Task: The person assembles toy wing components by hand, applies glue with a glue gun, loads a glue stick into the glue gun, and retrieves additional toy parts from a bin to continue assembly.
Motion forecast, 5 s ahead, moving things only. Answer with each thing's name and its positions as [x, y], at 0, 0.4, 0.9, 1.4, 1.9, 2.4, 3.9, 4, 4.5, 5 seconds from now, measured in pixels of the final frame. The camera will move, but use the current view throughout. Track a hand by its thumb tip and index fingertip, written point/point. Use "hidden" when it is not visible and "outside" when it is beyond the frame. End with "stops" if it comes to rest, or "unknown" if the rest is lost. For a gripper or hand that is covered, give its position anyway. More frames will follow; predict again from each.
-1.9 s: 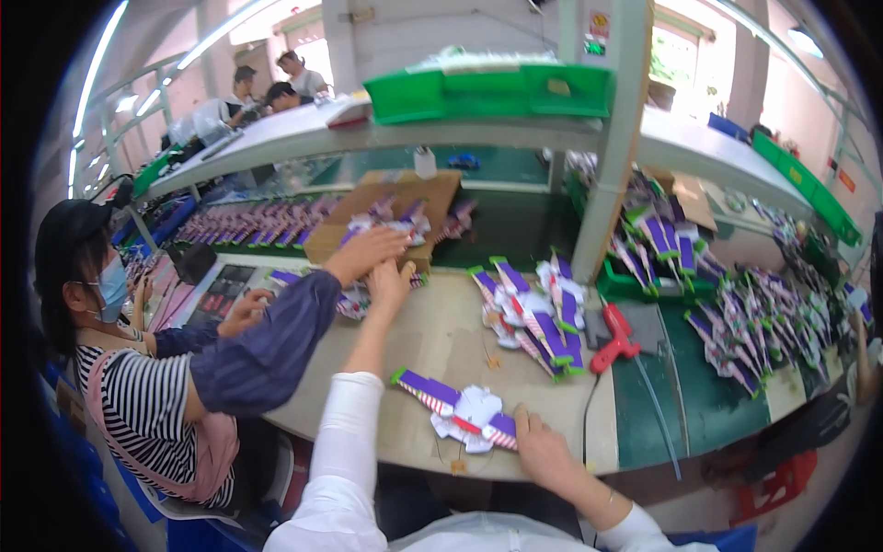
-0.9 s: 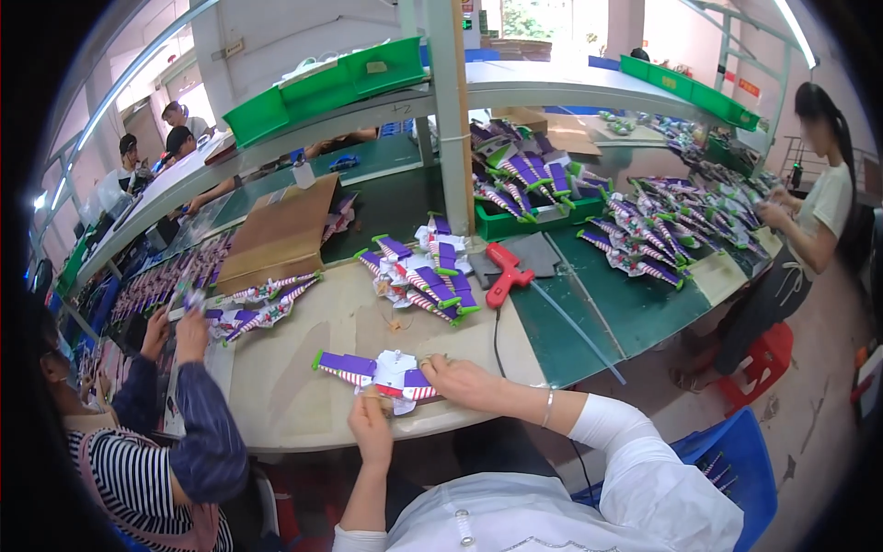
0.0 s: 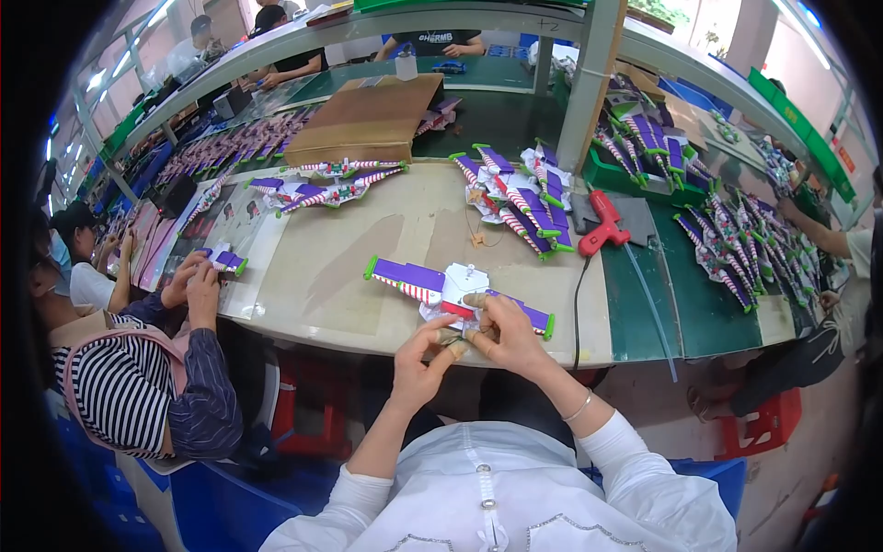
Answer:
purple and white toy wing assembly: [461, 295] [461, 294] [458, 294] [458, 292] [457, 292] [456, 292] [461, 286] [458, 285] [458, 296] [373, 164]
left hand: [459, 350]/[451, 344] [466, 343]/[454, 333] [461, 333]/[447, 335] [456, 331]/[448, 331] [457, 337]/[453, 338] [457, 345]/[451, 341] [437, 305]/[424, 318] [437, 304]/[422, 317] [414, 327]/[397, 288] [352, 219]/[342, 196]
right hand: [473, 335]/[471, 301] [473, 340]/[467, 320] [472, 318]/[476, 315] [467, 313]/[473, 308] [469, 315]/[469, 310] [474, 323]/[468, 316] [458, 317]/[457, 312] [455, 318]/[455, 313] [525, 204]/[544, 186] [546, 196]/[560, 185]

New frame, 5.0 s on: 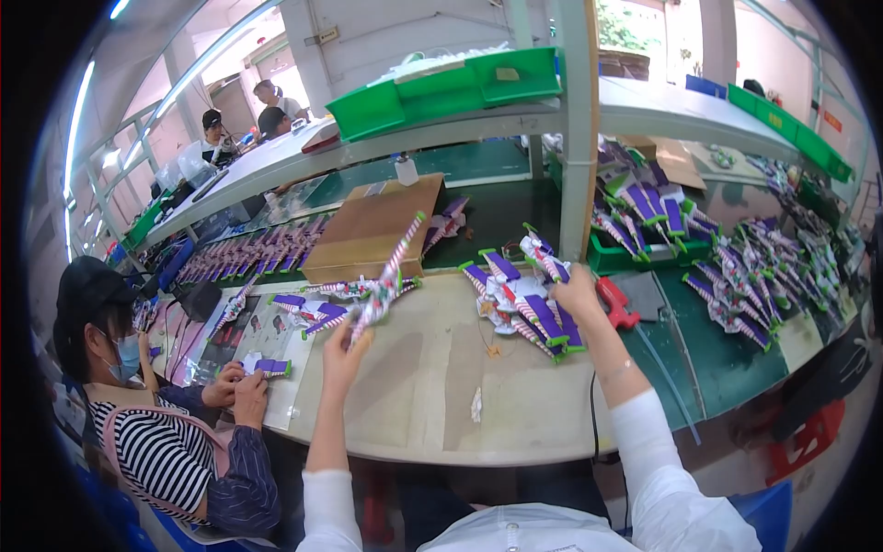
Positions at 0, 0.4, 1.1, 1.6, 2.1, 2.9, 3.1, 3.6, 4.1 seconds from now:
purple and white toy wing assembly: [382, 287] [370, 246] [378, 239] stops
purple and white toy wing assembly: [546, 259] [471, 381] [471, 395] [472, 398] stops
left hand: [370, 340]/[358, 318] [373, 274]/[354, 257] [441, 391]/[440, 364] [446, 401]/[431, 370] [452, 444]/[433, 418] [466, 442]/[465, 431] [470, 437]/[469, 428] [480, 435]/[471, 425] [474, 435]/[463, 438]
right hand: [550, 292]/[562, 277] [523, 418]/[522, 383] [524, 406]/[507, 380] [517, 410]/[495, 384] [469, 441]/[449, 400] [482, 421]/[484, 403] [482, 432]/[479, 409] [489, 428]/[487, 421] [484, 422]/[490, 418]

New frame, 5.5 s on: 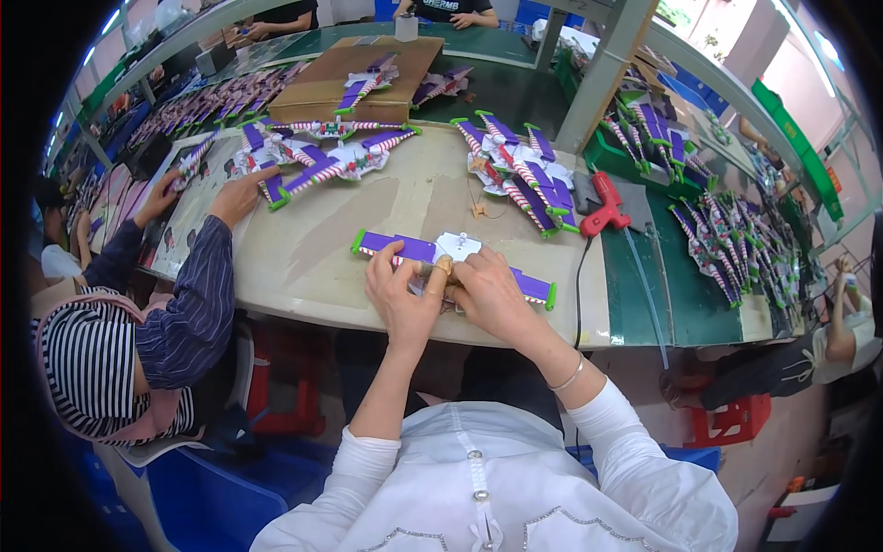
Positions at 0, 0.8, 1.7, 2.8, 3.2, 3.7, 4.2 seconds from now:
purple and white toy wing assembly: [454, 262] [461, 273] [419, 81] [402, 77] stops
purple and white toy wing assembly: [526, 161] [526, 161] [477, 265] [468, 247] [472, 251] [463, 251] [464, 250]
left hand: [440, 269]/[420, 277] [411, 275]/[389, 255] [410, 107]/[390, 93] [474, 283]/[469, 271] [463, 314]/[441, 264] [451, 310]/[445, 297] [456, 297]/[449, 287]
right hand: [460, 291]/[462, 284] [485, 249]/[490, 226] [526, 322]/[538, 270] [510, 278]/[508, 255] [485, 304]/[468, 248] [468, 290]/[471, 251] [467, 285]/[464, 273]

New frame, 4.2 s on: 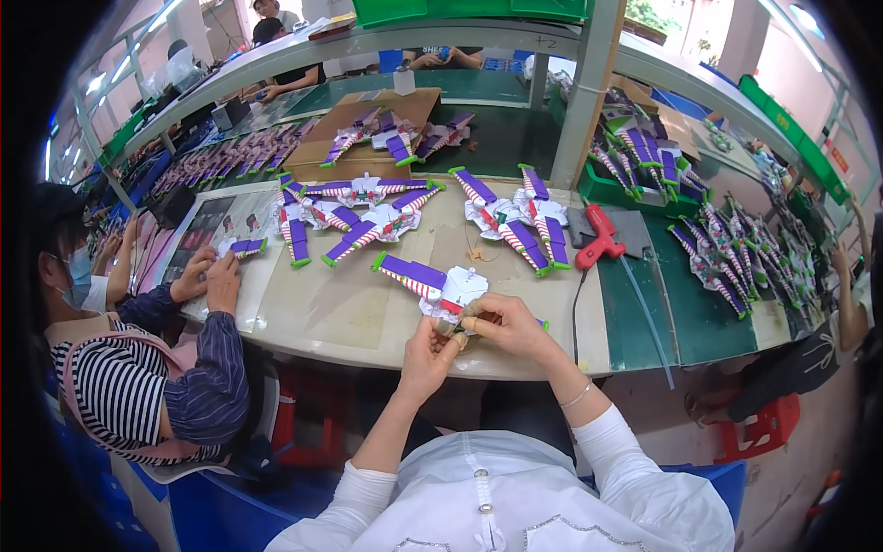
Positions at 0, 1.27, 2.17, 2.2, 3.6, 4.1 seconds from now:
purple and white toy wing assembly: [458, 295] [456, 293] [454, 286] [456, 289] [367, 141] [367, 141]
purple and white toy wing assembly: [542, 213] [542, 213] [542, 213] [542, 213] [485, 260] [462, 300]
left hand: [459, 338]/[452, 329] [451, 330]/[443, 335] [440, 317]/[428, 308] [435, 304]/[421, 293] [392, 252]/[389, 243] [472, 342]/[463, 327]
right hand: [467, 327]/[464, 316] [464, 309]/[471, 307] [458, 316]/[456, 308] [458, 315]/[456, 308] [539, 305]/[542, 257] [512, 326]/[508, 300]

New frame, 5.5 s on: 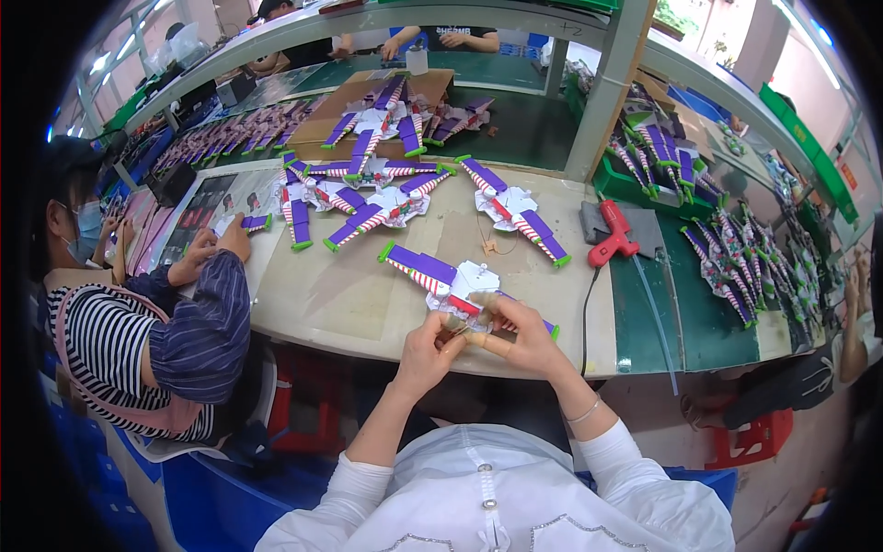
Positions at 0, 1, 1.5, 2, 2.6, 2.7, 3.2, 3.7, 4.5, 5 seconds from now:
purple and white toy wing assembly: [464, 294] [466, 292] [468, 291] [468, 290] [465, 290] [467, 292] [470, 284] [466, 299] [404, 130] [387, 119]
purple and white toy wing assembly: [508, 207] [508, 207] [508, 207] [508, 207] [508, 207] [508, 207] [508, 207] [504, 206] [475, 277] [462, 277]
left hand: [466, 336]/[453, 325] [456, 325]/[446, 332] [446, 302]/[431, 308] [449, 303]/[436, 313] [446, 309]/[433, 321] [447, 310]/[434, 323] [446, 300]/[429, 314] [420, 325]/[393, 291] [392, 163]/[368, 151] [404, 210]/[400, 213]
right hand: [477, 341]/[474, 311] [474, 311]/[481, 310] [470, 319]/[470, 311] [469, 318]/[469, 312] [468, 322]/[470, 314] [470, 325]/[471, 315] [471, 320]/[466, 311] [508, 256]/[517, 236] [523, 323]/[524, 293] [508, 321]/[508, 288]

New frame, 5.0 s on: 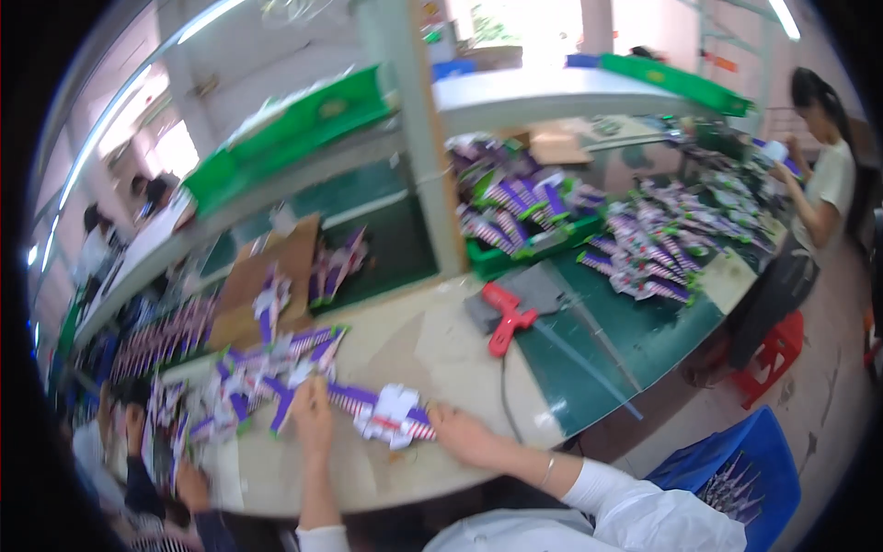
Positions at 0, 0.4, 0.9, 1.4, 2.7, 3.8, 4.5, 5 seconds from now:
purple and white toy wing assembly: [390, 415] [393, 425] [401, 431] [394, 437] [377, 445] [373, 445] [369, 449] [363, 447]
left hand: [316, 380]/[316, 382] [397, 442]/[369, 421] [381, 429]/[392, 439] [413, 482]/[389, 468] [408, 455]/[399, 461] [401, 461]/[395, 462] [411, 473]/[406, 475] [367, 450]/[354, 449]
right hand: [451, 431]/[435, 404] [457, 422]/[441, 399] [443, 425]/[424, 403] [419, 461]/[402, 422] [414, 442]/[418, 437] [406, 442]/[412, 437] [405, 451]/[404, 445] [408, 451]/[404, 447]

